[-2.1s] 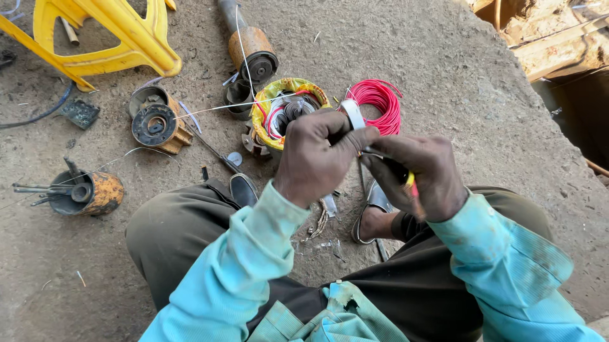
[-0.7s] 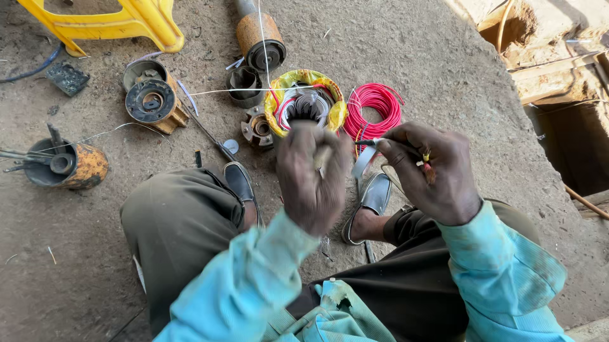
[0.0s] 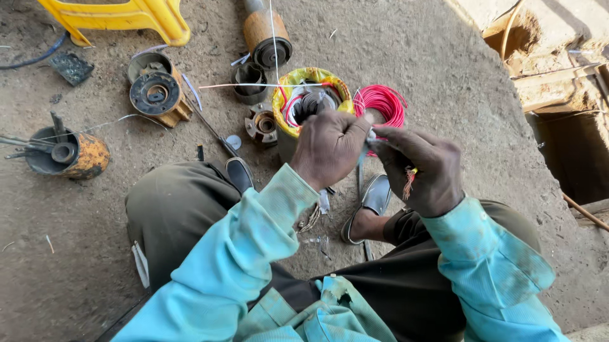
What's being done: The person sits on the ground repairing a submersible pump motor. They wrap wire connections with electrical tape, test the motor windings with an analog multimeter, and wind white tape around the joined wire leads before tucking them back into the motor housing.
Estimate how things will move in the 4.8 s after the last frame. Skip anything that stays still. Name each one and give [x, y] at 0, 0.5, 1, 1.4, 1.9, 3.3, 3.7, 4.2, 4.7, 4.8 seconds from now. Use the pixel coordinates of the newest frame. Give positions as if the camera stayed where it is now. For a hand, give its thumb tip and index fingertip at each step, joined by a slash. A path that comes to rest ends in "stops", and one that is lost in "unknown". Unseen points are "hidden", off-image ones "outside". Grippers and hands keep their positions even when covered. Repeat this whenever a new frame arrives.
white tape roll: [369, 136] [367, 107] [354, 158] [356, 108] [353, 145] [344, 147] [341, 109] [338, 145] [340, 100] [341, 101]
cable with red, yellow and blue leads: [398, 157] [396, 153] [391, 140] [392, 156] [395, 140] [376, 140] [382, 146] [357, 137] stops
left hand: [372, 115]/[356, 136] [378, 132]/[369, 129] [372, 163]/[359, 160] [375, 118]/[360, 133] [367, 158]/[362, 153] [338, 112]/[333, 125] [356, 127]/[355, 115] [327, 91]/[326, 114] [359, 118]/[348, 124] [358, 110]/[342, 130]
right hand: [379, 144]/[379, 133] [378, 147]/[377, 140] [375, 140]/[374, 135] [371, 142]/[371, 136] [373, 135]/[369, 130] [361, 135]/[362, 127] [364, 139]/[360, 132] [361, 134]/[363, 126] [362, 132]/[355, 124] [356, 132]/[356, 126]

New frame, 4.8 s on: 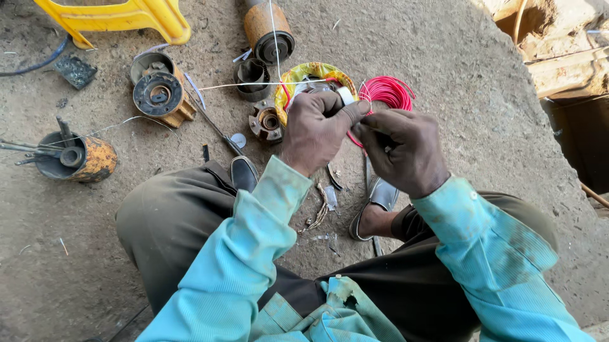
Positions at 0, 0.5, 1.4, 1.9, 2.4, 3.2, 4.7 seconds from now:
white tape roll: [345, 97] [345, 133] [327, 99] [339, 133] [341, 141] [337, 138] [331, 137]
cable with red, yellow and blue leads: [365, 131] [363, 126] [354, 129] [356, 129] [349, 132] [345, 130] [341, 128]
left hand: [364, 106]/[348, 127] [353, 137]/[354, 130] [342, 113]/[344, 111] [337, 127]/[339, 134] [336, 104]/[340, 134] [338, 100]/[342, 128] [335, 101]/[339, 123]
right hand: [362, 129]/[363, 122] [363, 123]/[357, 119] [354, 129]/[353, 128] [352, 122]/[351, 119] [346, 121]/[348, 114] [342, 119]/[345, 115] [335, 122]/[338, 116]

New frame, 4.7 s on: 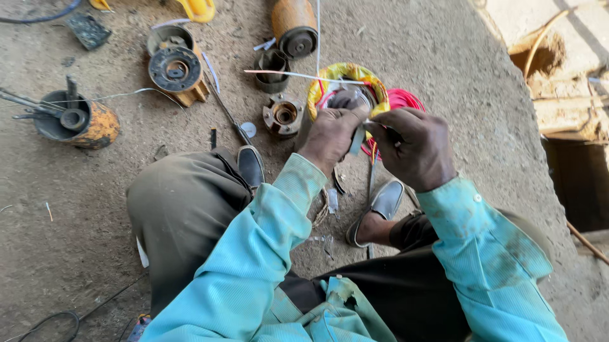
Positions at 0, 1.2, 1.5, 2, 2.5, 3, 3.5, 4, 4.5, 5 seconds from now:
white tape roll: [358, 141] [356, 97] [351, 67] [365, 96] [322, 34] [352, 94] [372, 106] [368, 107] [366, 93] [396, 144]
cable with red, yellow and blue leads: [374, 133] [367, 126] [371, 123] [378, 126] [390, 132] [366, 129] [392, 164] [345, 196] [364, 197] [501, 154]
left hand: [368, 105]/[368, 128] [366, 105]/[359, 105] [370, 78]/[354, 78] [364, 109]/[362, 116] [331, 57]/[322, 49] [360, 106]/[354, 115] [377, 118]/[367, 132] [377, 119]/[362, 135] [378, 101]/[373, 113] [392, 174]/[403, 157]
right hand: [369, 126]/[373, 121] [362, 129]/[365, 123] [367, 120]/[369, 111] [371, 131]/[369, 124] [371, 138]/[374, 128] [352, 138]/[365, 126] [367, 138]/[364, 155] [404, 183]/[399, 160] [369, 210]/[360, 196] [516, 148]/[463, 174]

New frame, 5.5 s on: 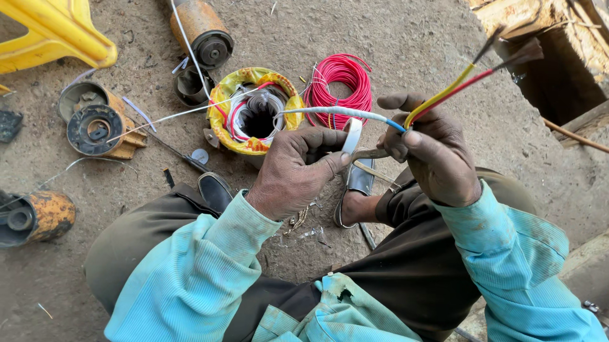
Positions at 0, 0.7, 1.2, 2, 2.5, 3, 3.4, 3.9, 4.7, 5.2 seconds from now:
white tape roll: [351, 139] [362, 142] [351, 145] [346, 157] [347, 148] [342, 157] [342, 153] [361, 144] [379, 127] [335, 139]
cable with red, yellow and blue leads: [400, 126] [414, 131] [409, 139] [395, 153] [391, 159] [386, 160] [395, 156] [394, 147] [395, 95] [387, 129]
left hand: [345, 158]/[352, 141] [355, 161]/[363, 147] [355, 165]/[359, 146] [355, 169]/[355, 153] [349, 166]/[349, 153] [351, 174]/[352, 158] [346, 172]/[347, 159] [351, 166]/[359, 155] [369, 157]/[383, 115] [349, 105]/[329, 129]
right hand: [408, 133]/[385, 102] [386, 142]/[380, 121] [383, 133]/[380, 131] [369, 144]/[371, 144] [368, 146]/[370, 143] [368, 147]/[378, 151] [373, 147]/[378, 138] [380, 152]/[377, 126] [366, 128]/[355, 111] [354, 124]/[357, 113]

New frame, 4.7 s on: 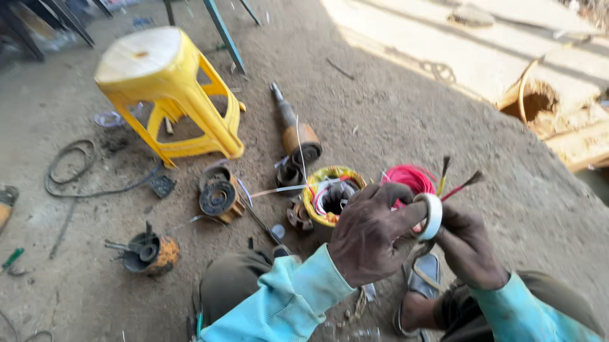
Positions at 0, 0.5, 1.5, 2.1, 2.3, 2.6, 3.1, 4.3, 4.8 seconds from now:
white tape roll: [426, 217] [397, 229] [389, 249] [393, 237] [389, 251] [398, 225] [388, 255] [394, 260] [386, 218]
cable with red, yellow and blue leads: [442, 198] [427, 211] [417, 224] [421, 231] [418, 233] [424, 240] [422, 237] [428, 248] [427, 255]
left hand: [419, 239]/[429, 208] [410, 203]/[393, 221] [394, 217]/[381, 222] [396, 212]/[392, 226] [392, 223]/[378, 228] [411, 253]/[403, 220] [391, 228]/[374, 235] [416, 280]/[401, 257] [396, 218]/[386, 240]
right hand: [426, 225]/[417, 211] [414, 220]/[417, 212] [406, 230]/[404, 226] [404, 236]/[405, 218] [403, 237]/[405, 230] [407, 240]/[396, 229] [402, 239]/[400, 232] [401, 241]/[395, 242] [395, 243]/[397, 230]

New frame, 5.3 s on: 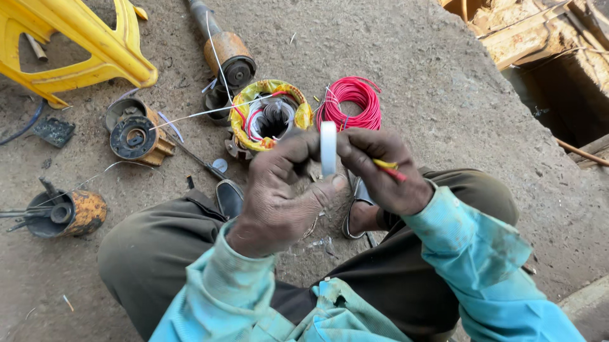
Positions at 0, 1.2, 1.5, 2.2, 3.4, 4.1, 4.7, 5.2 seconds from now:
white tape roll: [328, 149] [324, 136] [318, 157] [318, 145] [304, 155] [313, 150] [289, 119] [295, 155]
cable with red, yellow and blue leads: [371, 161] [369, 161] [366, 150] [360, 158] [350, 142] [349, 151] [336, 147] [325, 148]
left hand: [349, 178]/[345, 156] [333, 123]/[326, 148] [321, 155]/[310, 151] [308, 118]/[307, 141] [321, 170]/[323, 161] [314, 117]/[308, 148] [304, 140]/[299, 131] [279, 132]/[284, 142]
right hand: [339, 149]/[330, 148] [336, 153]/[336, 137] [333, 149]/[334, 139] [330, 150]/[326, 136] [321, 142]/[316, 140] [319, 148]/[317, 129] [314, 145]/[306, 135] [307, 148]/[303, 135]

